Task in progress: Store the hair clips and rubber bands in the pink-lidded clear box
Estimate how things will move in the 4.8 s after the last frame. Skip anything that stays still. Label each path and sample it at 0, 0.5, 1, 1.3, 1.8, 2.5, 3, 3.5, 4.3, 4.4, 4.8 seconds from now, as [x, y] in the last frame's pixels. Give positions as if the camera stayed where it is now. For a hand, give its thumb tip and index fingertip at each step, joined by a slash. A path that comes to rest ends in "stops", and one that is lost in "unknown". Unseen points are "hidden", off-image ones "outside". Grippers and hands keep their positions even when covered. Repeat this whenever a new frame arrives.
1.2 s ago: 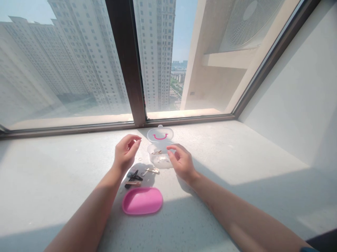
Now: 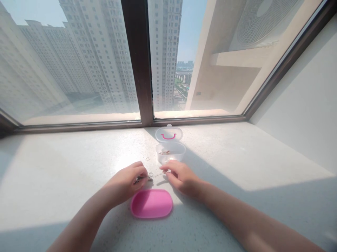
long beige hair clip: [141, 178] [145, 166] [149, 169] [150, 173] [152, 174] [149, 167] [152, 170] [153, 170] [156, 170] [157, 170] [159, 170]
left hand: [147, 178]/[145, 184] [147, 165]/[149, 160] [150, 168]/[143, 167] [151, 171]/[142, 171] [156, 176]/[155, 165] [155, 168]/[152, 173] [159, 175]/[154, 180] [161, 176]/[158, 180] [161, 178]/[159, 180] [162, 179]/[162, 183] [163, 179]/[168, 184]
right hand: [168, 175]/[160, 171] [164, 169]/[165, 172] [167, 165]/[164, 174] [168, 166]/[166, 173] [166, 179]/[162, 176] [164, 177]/[158, 175] [164, 175]/[157, 175] [162, 181]/[159, 182] [164, 176]/[163, 185] [163, 177]/[164, 186] [163, 185]/[166, 193]

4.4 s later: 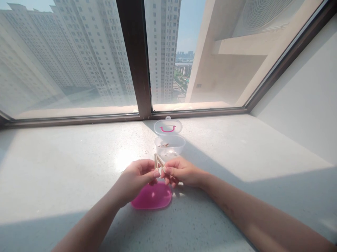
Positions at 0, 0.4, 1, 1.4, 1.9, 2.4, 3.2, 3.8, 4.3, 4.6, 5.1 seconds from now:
long beige hair clip: [161, 162] [163, 165] [163, 164] [163, 164] [162, 163] [167, 158] stops
long beige hair clip: [156, 163] [158, 163] [158, 164] [159, 164] [158, 163] [154, 156] [150, 153] [151, 154] [151, 154] [152, 155] [153, 156]
left hand: [161, 172]/[160, 175] [162, 172]/[167, 176] [161, 173]/[164, 180] [162, 172]/[160, 183] [162, 172]/[161, 181] [157, 163]/[159, 167] [155, 159]/[155, 163] [155, 160]/[155, 164] [156, 160]/[157, 163] [156, 160]/[156, 167] [158, 162]/[157, 168]
right hand: [162, 170]/[163, 179] [162, 178]/[165, 185] [162, 173]/[165, 182] [161, 174]/[162, 183] [160, 173]/[161, 183] [164, 167]/[166, 175] stops

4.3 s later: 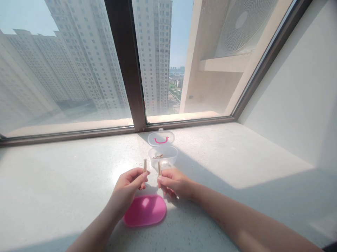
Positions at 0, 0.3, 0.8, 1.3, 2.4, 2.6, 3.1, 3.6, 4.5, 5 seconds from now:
left hand: [149, 172]/[151, 175] [150, 173]/[150, 179] [151, 174]/[151, 181] [152, 175]/[152, 180] stops

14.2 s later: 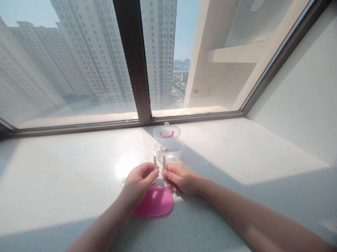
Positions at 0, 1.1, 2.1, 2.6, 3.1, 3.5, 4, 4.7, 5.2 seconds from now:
long beige hair clip: [164, 165] [165, 166] [167, 173] stops
right hand: [163, 174]/[165, 181] [163, 176]/[164, 182] [166, 183]/[163, 187] [165, 183]/[163, 188] [165, 183]/[169, 191] [164, 182]/[169, 190] [163, 181]/[169, 191] [165, 182]/[169, 190] [165, 183]/[166, 189]

